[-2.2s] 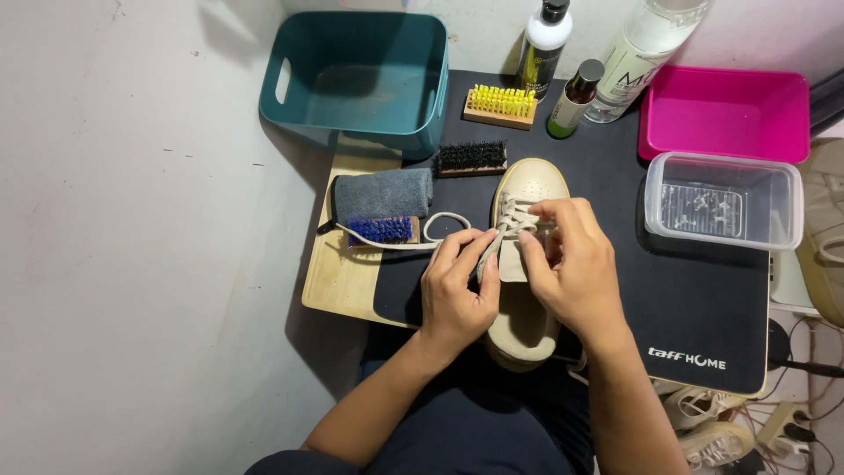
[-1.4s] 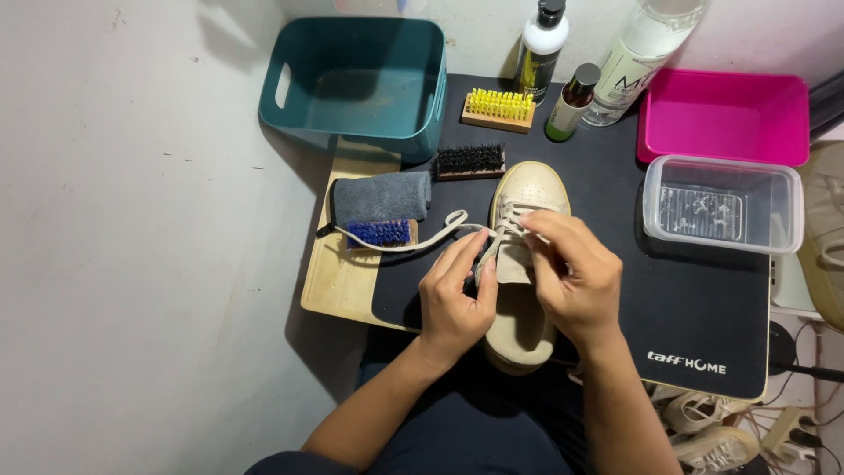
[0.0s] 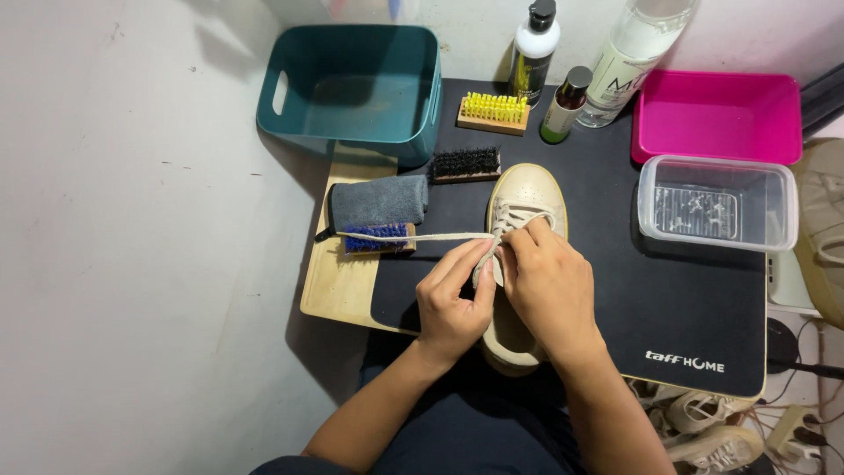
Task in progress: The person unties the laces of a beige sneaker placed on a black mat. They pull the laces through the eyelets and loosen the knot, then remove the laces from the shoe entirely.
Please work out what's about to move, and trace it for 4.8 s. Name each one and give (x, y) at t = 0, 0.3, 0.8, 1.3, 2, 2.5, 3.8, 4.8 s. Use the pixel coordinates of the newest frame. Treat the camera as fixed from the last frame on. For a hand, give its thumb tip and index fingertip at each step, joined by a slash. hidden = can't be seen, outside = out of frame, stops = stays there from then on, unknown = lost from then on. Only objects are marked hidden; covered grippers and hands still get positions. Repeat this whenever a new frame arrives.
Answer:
beige shoelace: (506, 230) (516, 234) (532, 237) (515, 225) (514, 228) (518, 232) (535, 224) (511, 241)
left hand: (490, 260)/(493, 240) (483, 259)/(489, 240) (478, 260)/(477, 230) (484, 258)/(472, 218) (483, 257)/(486, 221) (482, 257)/(494, 231) (524, 253)/(538, 250) (454, 237)/(452, 230)
right hand: (503, 247)/(510, 246) (528, 251)/(528, 262) (677, 266)/(667, 271) (501, 246)/(502, 242) (517, 256)/(522, 267) (522, 261)/(533, 277) (571, 289)/(573, 267) (536, 283)/(553, 252)

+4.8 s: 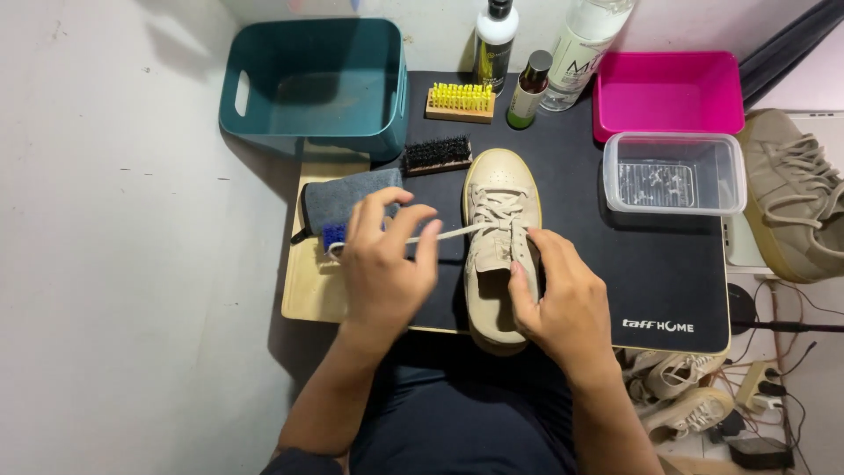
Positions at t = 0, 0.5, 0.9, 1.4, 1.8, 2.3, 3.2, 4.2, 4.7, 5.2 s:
beige sneaker: (500, 252) (513, 249) (515, 246) stops
beige shoelace: (488, 222) (522, 209) (526, 206) (525, 206) (529, 203) (503, 206) (493, 208) (499, 214) stops
left hand: (433, 223)/(430, 216) (528, 239)/(529, 230) (522, 221)/(518, 232) (523, 225)/(528, 213) (528, 221)/(522, 229) (491, 212)/(471, 191) (371, 185)/(367, 193) (471, 227)/(463, 231) (460, 219)/(455, 227) (454, 221)/(453, 228)
right hand: (515, 261)/(529, 230) (559, 254)/(554, 244) (559, 249)/(556, 246) (559, 248)/(556, 249) (566, 248)/(562, 250) (562, 248)/(559, 252) (574, 250)/(575, 256) (551, 248)/(549, 213) (550, 250)/(540, 217) (552, 246)/(538, 224)

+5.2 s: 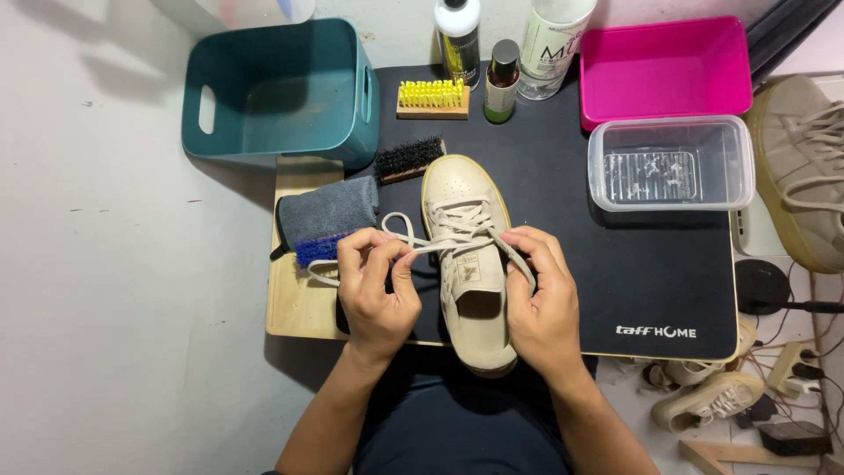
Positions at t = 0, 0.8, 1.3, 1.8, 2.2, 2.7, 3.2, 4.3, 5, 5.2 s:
beige shoelace: (451, 237) (446, 235) (456, 239) (489, 241) (473, 245) (468, 233) (468, 229) (462, 226) (474, 230) (477, 230)
left hand: (406, 246)/(407, 252) (418, 261)/(408, 237) (447, 271)/(433, 221) (447, 254)/(445, 244) (442, 238)/(446, 225) (451, 257)/(455, 232) (445, 254)/(454, 230) (446, 252)/(449, 224) stops
right hand: (518, 264)/(502, 240) (507, 269)/(483, 226) (494, 255)/(497, 261) (801, 411)/(782, 434) (561, 274)/(558, 268) (484, 221)/(491, 228) (487, 226)/(489, 230) (478, 233)/(480, 231) unknown

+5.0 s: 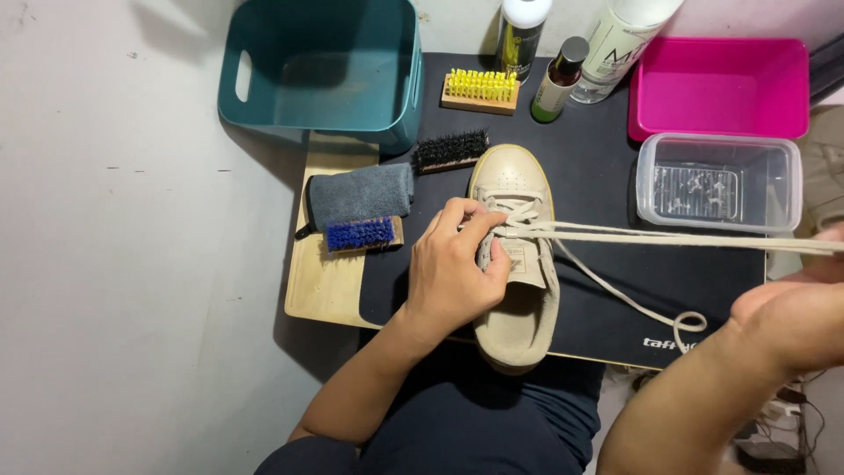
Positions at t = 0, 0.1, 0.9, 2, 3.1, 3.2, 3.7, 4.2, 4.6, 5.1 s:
beige shoelace: (531, 228) (534, 229) (531, 230) (530, 229) (503, 226) (498, 220) (551, 217) (552, 215) (545, 215) (514, 200)
left hand: (494, 245)/(503, 217) (497, 245)/(504, 218) (483, 249)/(495, 226) (467, 216)/(471, 221) (352, 252)/(344, 260) (380, 244)/(367, 241) (537, 216)/(529, 223) (541, 217)/(525, 215) (529, 209)/(516, 220) (470, 179)/(456, 179)

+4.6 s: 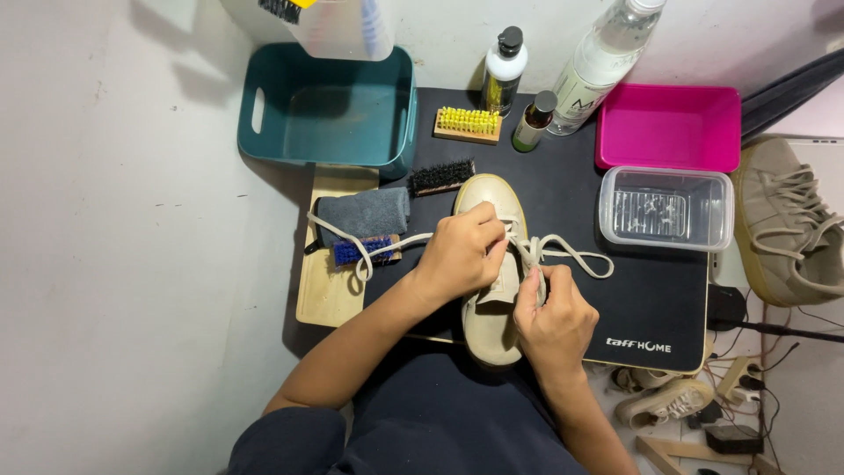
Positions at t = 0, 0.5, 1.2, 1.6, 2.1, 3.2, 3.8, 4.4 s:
beige shoelace: (517, 241) (492, 230) (521, 239) (479, 224) (502, 230) (461, 224) (419, 214) (426, 215)
left hand: (504, 237)/(494, 246) (456, 213)/(445, 213) (512, 243)/(503, 244) (376, 178)/(379, 187) (495, 234)/(485, 231) (358, 183)/(357, 190) (507, 253)/(497, 247) (497, 248)/(491, 246)
right hand: (538, 270)/(541, 276) (550, 270)/(551, 276) (537, 269)/(541, 274) (553, 268)/(556, 277) (533, 268)/(536, 275) (541, 266)/(542, 275) (524, 262)/(536, 237) (532, 265)/(523, 240)

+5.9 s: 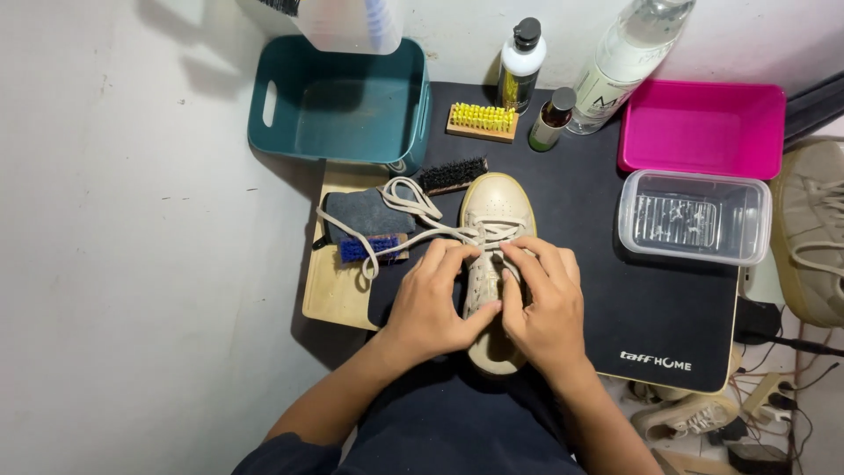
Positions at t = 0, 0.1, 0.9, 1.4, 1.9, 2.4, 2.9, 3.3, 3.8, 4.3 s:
beige shoelace: (455, 232) (453, 235) (480, 243) (465, 236) (494, 247) (465, 239) (502, 248) (501, 252) (483, 239) (487, 246)
left hand: (493, 302)/(477, 251) (483, 296)/(474, 255) (462, 275)/(468, 253) (464, 277)/(468, 253) (450, 278)/(453, 255) (459, 282)/(461, 257) (448, 277)/(450, 254) (463, 281)/(464, 242) stops
right hand: (507, 270)/(500, 248) (495, 265)/(486, 247) (572, 248)/(569, 261) (486, 253)/(491, 254) (688, 284)/(687, 294) (481, 259)/(491, 258) (716, 293)/(719, 300) (575, 271)/(581, 257) (501, 260)/(509, 263) (514, 398)/(523, 406)

